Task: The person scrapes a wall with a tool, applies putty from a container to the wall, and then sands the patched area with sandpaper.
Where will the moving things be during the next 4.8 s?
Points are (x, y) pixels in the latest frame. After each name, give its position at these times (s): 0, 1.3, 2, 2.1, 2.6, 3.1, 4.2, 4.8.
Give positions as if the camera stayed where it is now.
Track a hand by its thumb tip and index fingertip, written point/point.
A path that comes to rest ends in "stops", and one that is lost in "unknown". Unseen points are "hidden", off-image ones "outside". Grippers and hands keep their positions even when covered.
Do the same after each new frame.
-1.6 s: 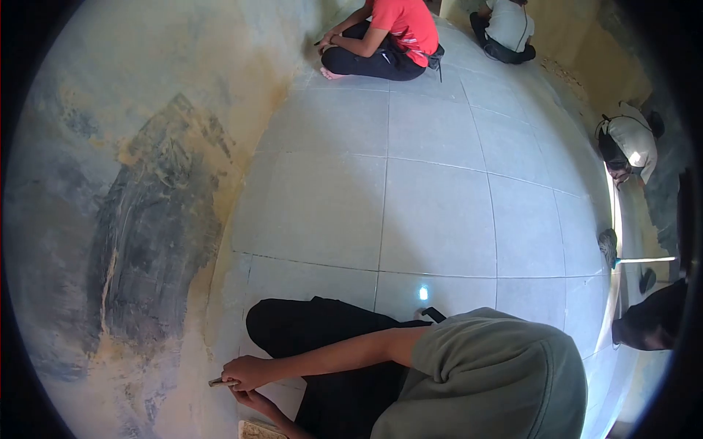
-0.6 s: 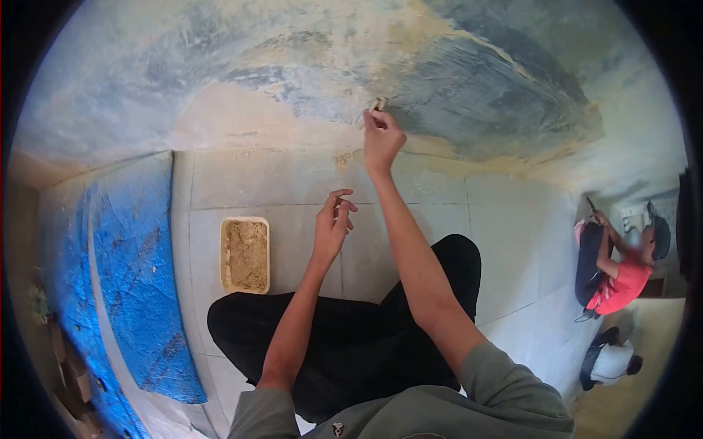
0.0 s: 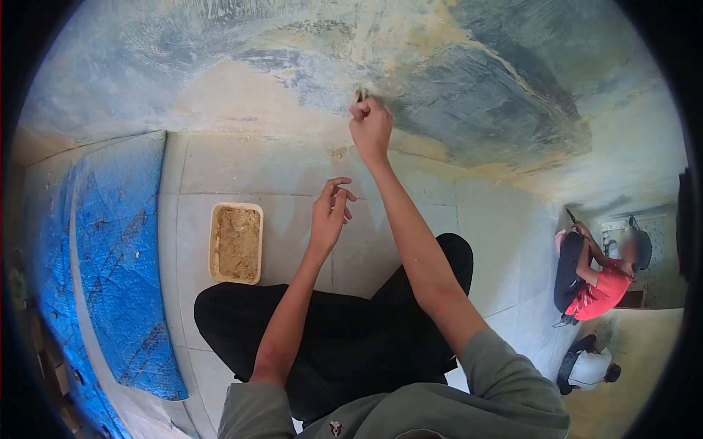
folded beige sandpaper: (360, 98) (401, 66) (400, 75) (437, 59) (406, 79) (399, 71) (362, 90) (408, 58)
left hand: (341, 191)/(349, 182) (341, 193)/(348, 184) (340, 194)/(348, 186) (340, 195)/(348, 188) (349, 199)/(358, 197) (354, 206)/(360, 205) stops
right hand: (370, 110)/(370, 109) (419, 82)/(413, 73) (422, 89)/(413, 82) (433, 81)/(425, 74) (419, 88)/(412, 83) (416, 85)/(407, 79) (380, 95)/(373, 94) (411, 80)/(403, 75)

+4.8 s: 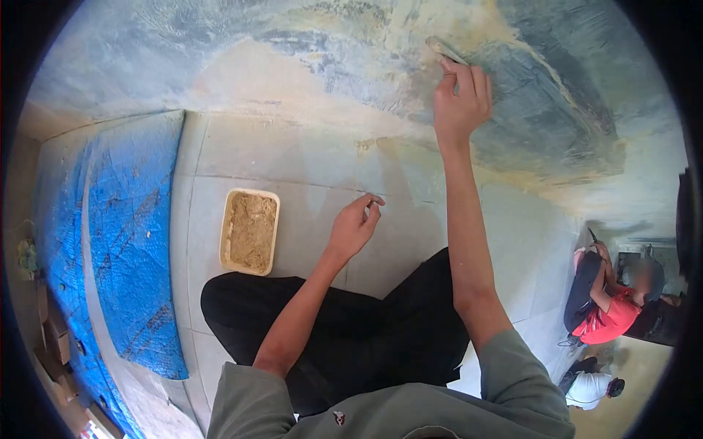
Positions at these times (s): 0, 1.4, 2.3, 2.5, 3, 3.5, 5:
folded beige sandpaper: (447, 52) (488, 84) (488, 93) (464, 90) (405, 87) (396, 103) (400, 97)
left hand: (378, 206)/(380, 205) (377, 201)/(379, 199) (380, 211)/(382, 206) (382, 215)/(384, 211) (387, 217)/(388, 212) (382, 210)/(383, 204) (388, 206)/(380, 212)
right hand: (449, 76)/(440, 70) (482, 96)/(485, 91) (474, 85)/(474, 84) (430, 94)/(427, 94) (412, 97)/(414, 97) (402, 110)/(402, 111) (411, 106)/(408, 103)

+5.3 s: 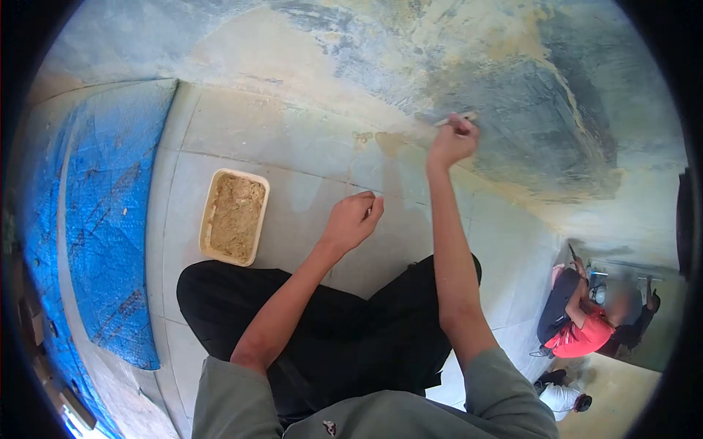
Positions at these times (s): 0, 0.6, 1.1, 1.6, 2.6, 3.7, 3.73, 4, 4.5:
folded beige sandpaper: (458, 119) (432, 109) (406, 104) (419, 105) (448, 75) (466, 78) (449, 81) (498, 99) (558, 99)
right hand: (448, 113)/(451, 115) (424, 108)/(429, 111) (407, 114)/(409, 113) (428, 111)/(428, 110) (448, 91)/(448, 89) (478, 96)/(478, 91) (464, 99)/(462, 93) (488, 104)/(491, 106) (540, 98)/(544, 100)

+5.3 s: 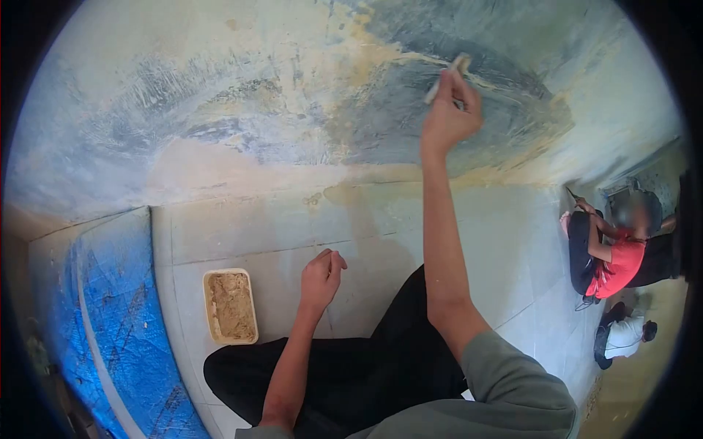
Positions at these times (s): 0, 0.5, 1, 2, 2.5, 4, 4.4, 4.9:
folded beige sandpaper: (453, 72) (422, 71) (358, 101) (329, 239) (344, 268) (329, 274) (347, 262) (322, 240)
left hand: (337, 253)/(342, 268) (339, 253)/(343, 268) (335, 250)/(338, 254) (326, 244)/(317, 225) (346, 273)/(340, 241) (337, 275)/(317, 243) (349, 274)/(335, 236) (313, 244)/(308, 227)
right hand: (426, 76)/(432, 71) (399, 87)/(401, 80) (349, 113)/(351, 110) (335, 242)/(326, 228) (364, 259)/(335, 248) (349, 271)/(315, 252) (359, 263)/(335, 245) (340, 256)/(334, 236)

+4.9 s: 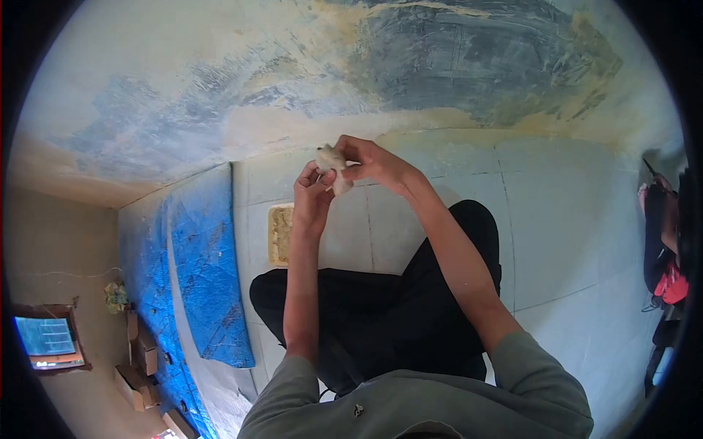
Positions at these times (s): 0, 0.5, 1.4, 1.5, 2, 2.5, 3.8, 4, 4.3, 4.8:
folded beige sandpaper: (333, 166) (327, 179) (393, 48) (408, 22) (360, 49) hidden (364, 67) (348, 84) (351, 80) (357, 72)
left hand: (330, 171)/(329, 159) (324, 182)/(321, 177) (313, 184)/(329, 176) (313, 184)/(330, 176) (319, 186)/(335, 175) (324, 187)/(342, 179) (333, 189)/(351, 184) stops
right hand: (339, 175)/(337, 161) (330, 190)/(328, 174) (397, 66)/(382, 46) (411, 53)/(396, 31) (377, 68)/(357, 46) (341, 90)/(336, 58) (337, 100)/(351, 65) (333, 113)/(345, 75) (336, 111)/(344, 76) (355, 95)/(369, 63)

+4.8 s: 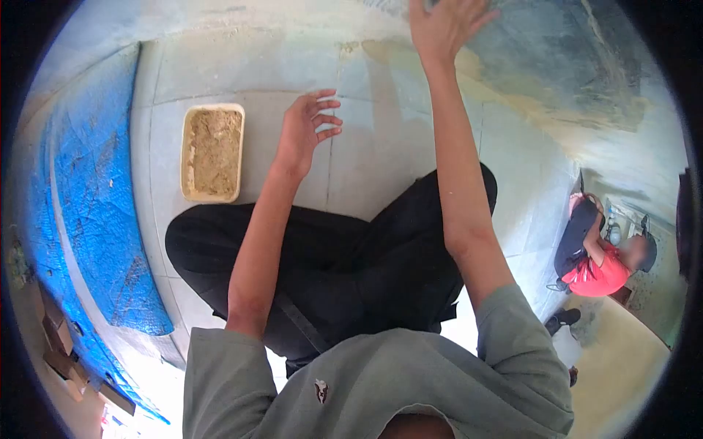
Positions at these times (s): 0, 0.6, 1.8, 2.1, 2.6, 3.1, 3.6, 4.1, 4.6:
left hand: (314, 98)/(334, 93) (315, 98)/(334, 94) (311, 96)/(329, 90) (312, 95)/(329, 90) (304, 91)/(323, 85) stops

